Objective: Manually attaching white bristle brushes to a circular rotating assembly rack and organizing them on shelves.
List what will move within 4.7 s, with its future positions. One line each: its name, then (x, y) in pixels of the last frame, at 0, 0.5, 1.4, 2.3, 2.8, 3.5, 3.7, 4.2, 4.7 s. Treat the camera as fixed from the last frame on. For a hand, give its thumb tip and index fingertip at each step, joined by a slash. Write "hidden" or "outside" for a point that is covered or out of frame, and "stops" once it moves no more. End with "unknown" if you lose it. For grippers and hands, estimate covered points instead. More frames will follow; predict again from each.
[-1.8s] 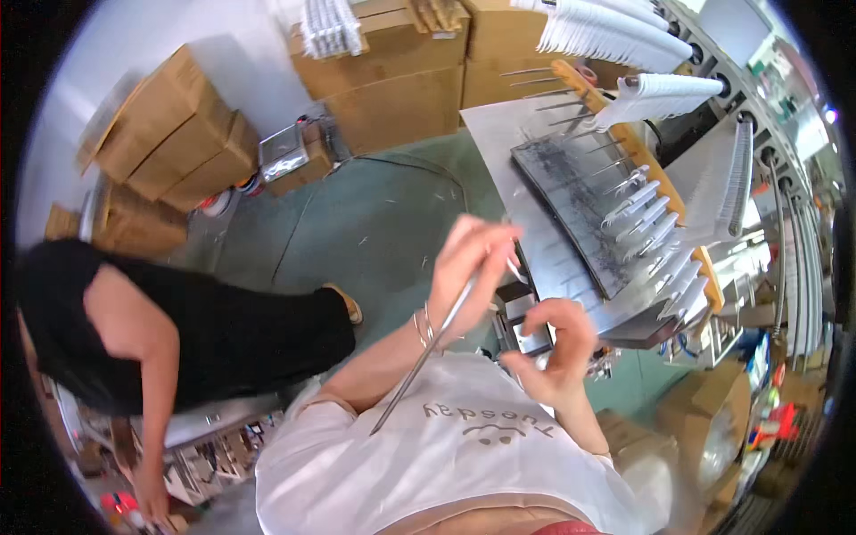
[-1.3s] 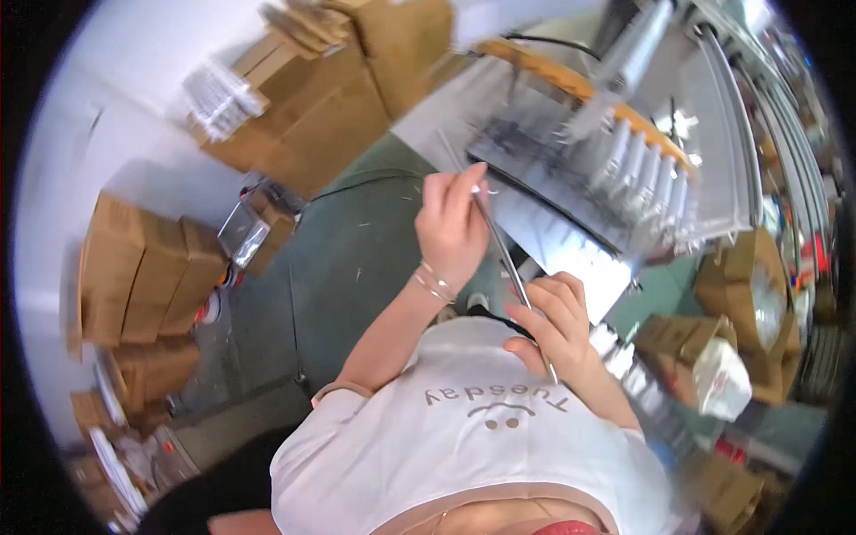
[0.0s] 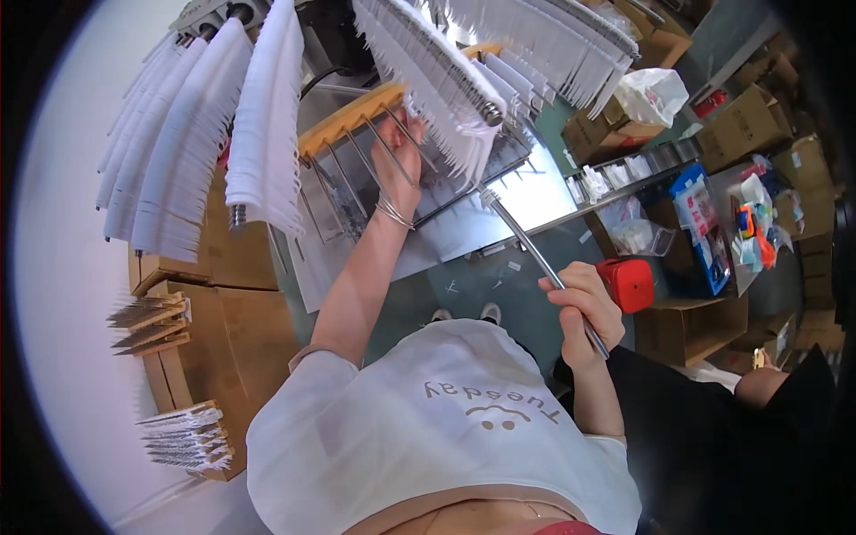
long metal transfer rod: (524, 243) (509, 224) (531, 207) (531, 180) (605, 263) (564, 342) (591, 329) (692, 323) (720, 219)
bunch of white bristle pieces: (502, 87) (502, 87) (520, 199) (498, 156) (600, 260) (574, 339) (599, 323) (704, 318) (721, 226)
left hand: (416, 119)/(411, 106) (491, 218)/(478, 196) (473, 165)/(477, 159) (428, 94)/(436, 82) (509, 177)/(520, 180) (640, 274)/(637, 285) (655, 261)/(658, 268) (666, 381)/(657, 374) (657, 212)/(663, 202)
right hand: (566, 310)/(557, 292) (554, 297)/(546, 282) (567, 250)/(559, 251) (573, 239)/(556, 222) (666, 343)/(641, 340) (662, 299)/(660, 292) (662, 254)/(646, 254) (718, 257)/(707, 264) (780, 224)/(770, 216)

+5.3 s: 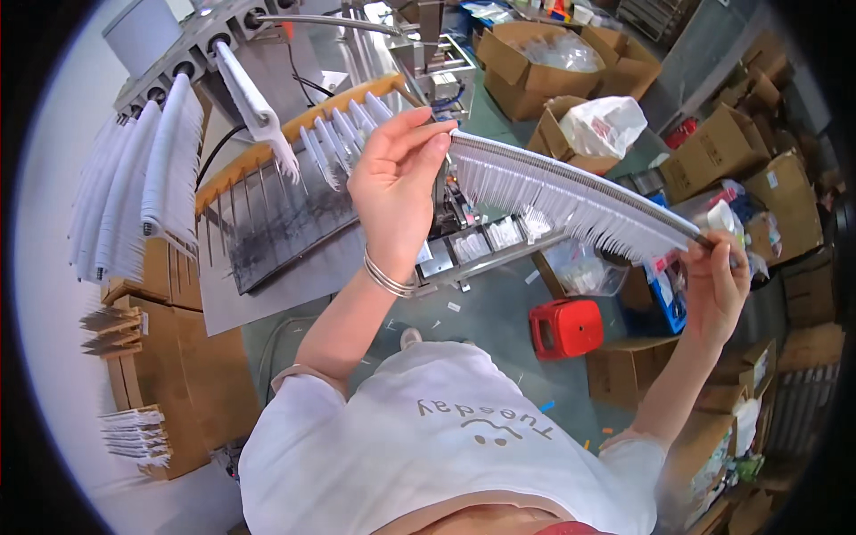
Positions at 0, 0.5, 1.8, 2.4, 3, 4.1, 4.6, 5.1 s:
long metal transfer rod: (595, 181) (590, 96) (373, 26) (554, 136) (572, 179) (545, 161) (557, 281) (540, 265)
bunch of white bristle pieces: (568, 201) (558, 112) (328, 49) (315, 47) stops
left hand: (443, 142)/(428, 113) (395, 58)/(366, 21) (425, 201)/(402, 163) (423, 79)/(388, 78) (412, 93)/(403, 87) (397, 83)/(387, 91) (584, 321)/(598, 233) (564, 179)/(567, 169)
right hand: (727, 249)/(713, 238) (744, 245)/(740, 211) (448, 99)/(445, 44) (680, 280)/(640, 208) (628, 306)/(630, 240) (627, 257)/(635, 239) (633, 288)/(636, 260) (517, 376)/(542, 341)

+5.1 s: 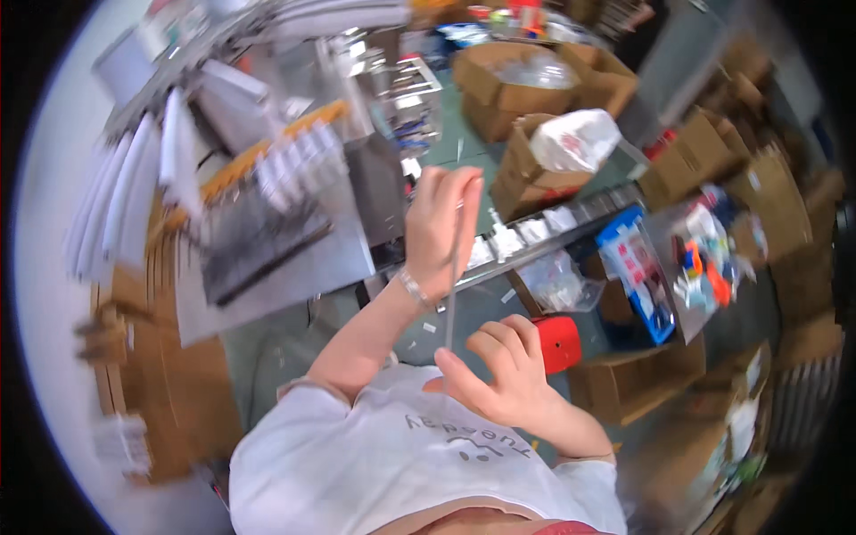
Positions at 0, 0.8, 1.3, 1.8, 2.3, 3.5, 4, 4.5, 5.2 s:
long metal transfer rod: (453, 274) (317, 306) (280, 316) (285, 309) (307, 288) (323, 294) (307, 253) (297, 219) (350, 283)
bunch of white bristle pieces: hidden (294, 172) (294, 172) (294, 172) (294, 172) (349, 283) (324, 248) (332, 199) (358, 279)
left hand: (476, 187)/(477, 176) (248, 200)/(256, 187) (255, 182)/(266, 170) (257, 177)/(267, 167) (260, 179)/(267, 168) (304, 236)/(329, 230) (292, 203)/(304, 195) (279, 165)/(288, 156) (299, 213)/(317, 213)
right hand: (434, 384)/(449, 348) (374, 381)/(369, 364) (329, 396)/(316, 372) (334, 402)/(328, 382) (343, 396)/(341, 376) (351, 365)/(347, 352) (336, 305)/(335, 299) (323, 261)/(319, 256) (382, 368)/(380, 358)

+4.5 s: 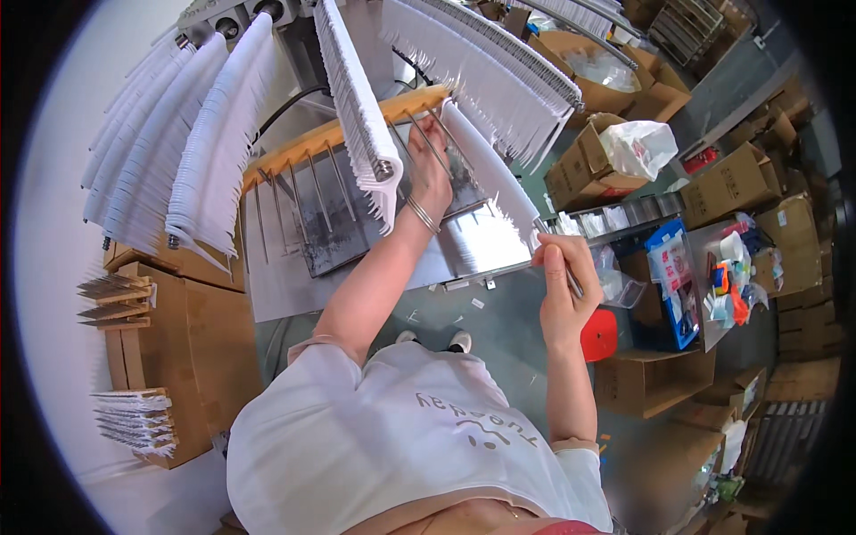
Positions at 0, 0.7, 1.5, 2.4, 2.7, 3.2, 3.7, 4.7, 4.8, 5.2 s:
long metal transfer rod: (515, 198) (556, 274) (630, 316) (635, 183) (650, 175) (666, 120) (671, 102) (713, 98) (714, 99) (678, 80)
bunch of white bristle pieces: (491, 174) (534, 266) (621, 304) (626, 188) (641, 180) (647, 141) (638, 115) (689, 115) (685, 112) (659, 95)
left hand: (431, 121)/(438, 114) (481, 185)/(501, 190) (656, 241)/(660, 256) (644, 256)/(637, 256) (651, 235)/(643, 238) (624, 139)/(622, 130) (621, 108)/(615, 93) (638, 54)/(646, 27) (628, 49)/(638, 20) (605, 79)/(591, 36)
right hand: (550, 251)/(541, 244) (591, 358)/(590, 349) (672, 247)/(664, 255) (623, 117)/(622, 125) (652, 117)/(647, 124) (697, 113)/(694, 113) (709, 103)/(703, 100) (767, 177)/(760, 160) (764, 177)/(758, 160) (733, 152)/(732, 134)

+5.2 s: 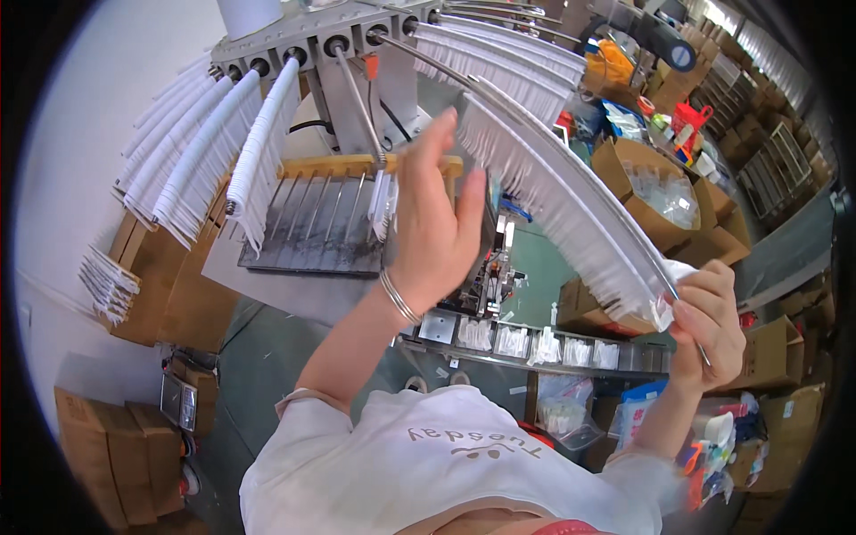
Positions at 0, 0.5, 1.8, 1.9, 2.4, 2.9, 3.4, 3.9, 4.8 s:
long metal transfer rod: (602, 194) (502, 96) (618, 212) (618, 252) (480, 377) (467, 331) (383, 337) (369, 311) (393, 304)
bunch of white bristle pieces: (568, 214) (442, 93) (278, 155) stops
bunch of white bristle pieces: (383, 203) (383, 203) (383, 203) (383, 203) (383, 203) (383, 203) (381, 242) (380, 283) (407, 289)
left hand: (477, 179)/(449, 120) (461, 243)/(441, 197) (576, 325)/(551, 291) (568, 331)/(558, 281) (550, 291)/(555, 283) (403, 300)/(394, 272) (383, 187)/(402, 186) (377, 251)/(393, 247) (399, 219)/(415, 217)
right hand: (667, 335)/(680, 304) (561, 149)/(556, 129) (709, 349)/(698, 330) (696, 341)/(687, 327) (505, 413)/(570, 355) (516, 448)/(504, 427) (361, 440)/(377, 428) (352, 372)/(356, 363) (387, 375)/(388, 372)

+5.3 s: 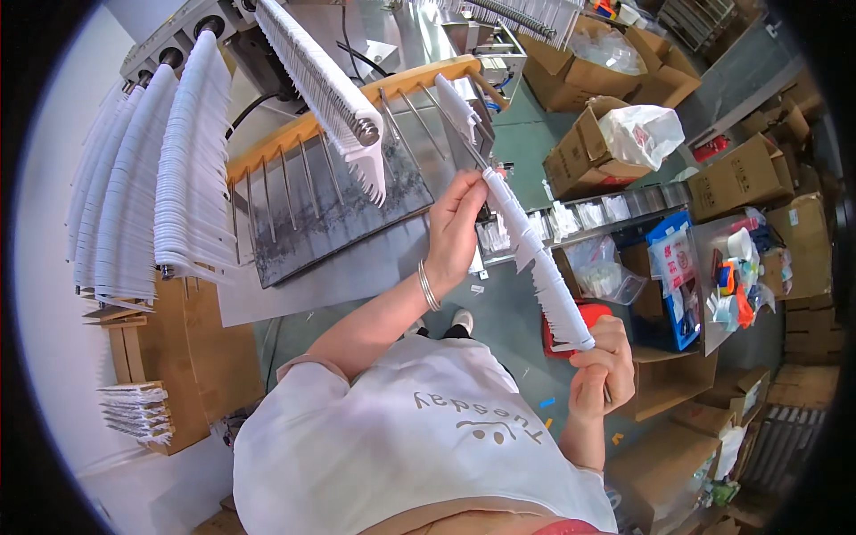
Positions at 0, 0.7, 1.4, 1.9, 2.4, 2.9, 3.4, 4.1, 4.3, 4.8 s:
long metal transfer rod: (538, 254) (525, 207) (565, 275) (540, 315) (542, 320) (591, 333) (666, 198) (710, 162) (681, 150) (690, 177)
bunch of white bristle pieces: (532, 261) (508, 182) (565, 270) (546, 297) (544, 308) (599, 328) (640, 213) (668, 169) (661, 175) (667, 200)
left hand: (480, 184)/(499, 176) (451, 134)/(457, 120) (545, 170)/(549, 179) (580, 216)/(586, 232) (550, 248)/(546, 246) (517, 416)/(513, 410) (534, 148)/(536, 124) (519, 49)/outside (558, 56)/(572, 12) (673, 119)/(670, 120)
right hand: (592, 372)/(578, 356) (577, 289)/(567, 290) (549, 386)/(563, 381) (601, 221)/(588, 224) (591, 206)/(579, 215) (657, 243)/(646, 249) (776, 278)/(767, 259) (778, 330)/(785, 309) (772, 328)/(779, 298) (747, 327)/(757, 294)

